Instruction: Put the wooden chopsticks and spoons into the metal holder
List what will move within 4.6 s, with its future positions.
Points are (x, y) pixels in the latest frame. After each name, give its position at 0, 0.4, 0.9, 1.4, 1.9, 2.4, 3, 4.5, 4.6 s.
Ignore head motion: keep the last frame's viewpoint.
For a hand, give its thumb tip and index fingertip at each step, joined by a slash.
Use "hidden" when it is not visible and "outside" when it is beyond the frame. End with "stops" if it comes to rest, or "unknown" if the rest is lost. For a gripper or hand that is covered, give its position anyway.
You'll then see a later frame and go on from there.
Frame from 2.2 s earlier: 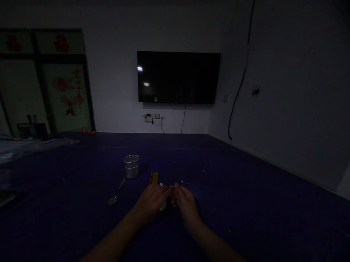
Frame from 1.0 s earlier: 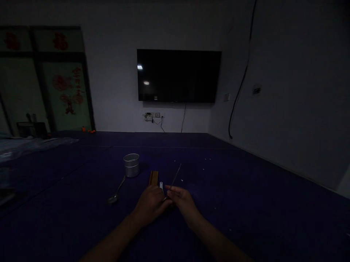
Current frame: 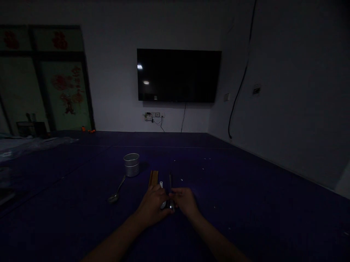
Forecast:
shiny metal spoon: (118, 191) (118, 191) (118, 191) (118, 191) (118, 191) (118, 191) (118, 191) (133, 168) (145, 172)
left hand: (173, 213)/(171, 203) (172, 213)/(172, 203) (171, 213)/(170, 205) (170, 209)/(168, 202) (168, 207)/(167, 199) (169, 207)/(168, 198) (138, 182)/(136, 185) (132, 171)/(135, 162) (142, 176)/(146, 167)
right hand: (168, 194)/(169, 191) (169, 195)/(170, 193) (172, 197)/(169, 195) (172, 197)/(168, 204) (172, 195)/(166, 199) (172, 195)/(165, 197) (177, 192)/(173, 193) (175, 190)/(171, 193) (173, 189)/(171, 189)

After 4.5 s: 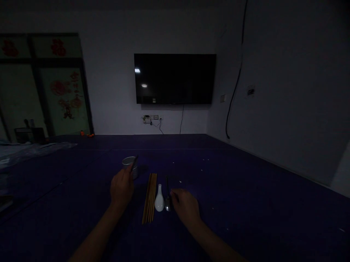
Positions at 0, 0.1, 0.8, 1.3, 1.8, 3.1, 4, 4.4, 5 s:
shiny metal spoon: (130, 172) (142, 175) (164, 188) (167, 189) (175, 190) (170, 181) (175, 196) stops
left hand: (130, 174)/(133, 165) (140, 179)/(144, 170) (161, 196)/(167, 190) (162, 197)/(168, 189) (161, 194)/(161, 194) (163, 196)/(163, 195) (159, 194)/(158, 198) stops
right hand: (172, 192)/(169, 195) (171, 191)/(169, 191) (166, 193)/(161, 190) (170, 191)/(164, 197) (179, 187)/(171, 189) (174, 184)/(170, 185) (179, 192)/(174, 194) (174, 195)/(173, 197) (175, 197)/(173, 196)

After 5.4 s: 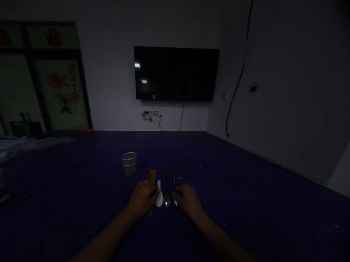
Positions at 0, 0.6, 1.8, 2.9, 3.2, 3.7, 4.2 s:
left hand: (158, 190)/(157, 194) (157, 188)/(158, 190) (159, 190)/(159, 185) (158, 188)/(158, 187) (158, 188)/(158, 187) (164, 199)/(163, 184) (161, 201)/(162, 186)
right hand: (175, 192)/(174, 193) (175, 194)/(174, 193) (174, 194)/(168, 198) stops

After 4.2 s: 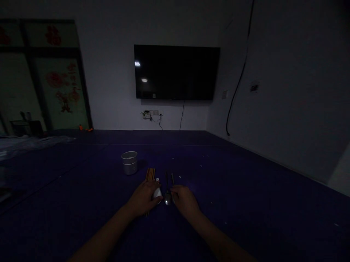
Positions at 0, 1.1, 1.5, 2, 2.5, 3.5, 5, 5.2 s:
left hand: (162, 199)/(162, 185) (169, 205)/(173, 191) (167, 203)/(172, 192) (165, 203)/(170, 192) (165, 203)/(169, 191) (165, 202)/(168, 191) (134, 169)/(134, 157) (131, 168)/(132, 157)
right hand: (174, 193)/(168, 197) (174, 192)/(167, 194) (175, 192)/(167, 193) (174, 193)/(166, 192) (173, 192)/(166, 190) (172, 195)/(162, 191) (174, 190)/(166, 185) (174, 189)/(166, 185)

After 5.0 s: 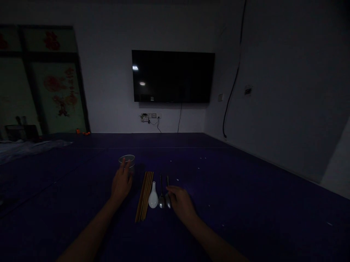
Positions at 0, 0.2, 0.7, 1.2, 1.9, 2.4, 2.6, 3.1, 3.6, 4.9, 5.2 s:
round metal holder: (127, 165) (127, 166) (129, 166) (160, 178) (177, 177) (186, 176) stops
left hand: (131, 173)/(131, 161) (128, 172)/(129, 161) (129, 172)/(133, 171) (153, 190)/(160, 184) (156, 190)/(162, 179) (145, 185)/(146, 187) (143, 186)/(145, 187) (143, 187)/(144, 186) (141, 186)/(139, 192) stops
right hand: (171, 193)/(163, 188) (171, 192)/(163, 188) (170, 192)/(163, 187) (165, 194)/(172, 170) (172, 184)/(183, 167) (179, 179)/(192, 168) (180, 178)/(194, 167) (178, 178)/(199, 166) (162, 196)/(156, 193) (160, 200)/(156, 192) (159, 200)/(156, 191)

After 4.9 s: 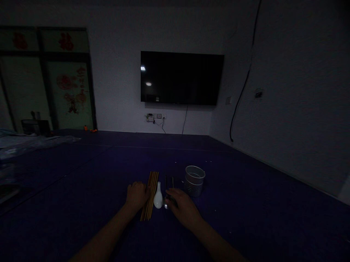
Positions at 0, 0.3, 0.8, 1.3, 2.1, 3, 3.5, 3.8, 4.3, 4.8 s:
left hand: (149, 187)/(145, 195) (148, 188)/(144, 194) (148, 187)/(150, 189) (149, 188)/(150, 190) (149, 188)/(150, 189) (149, 188)/(144, 192) stops

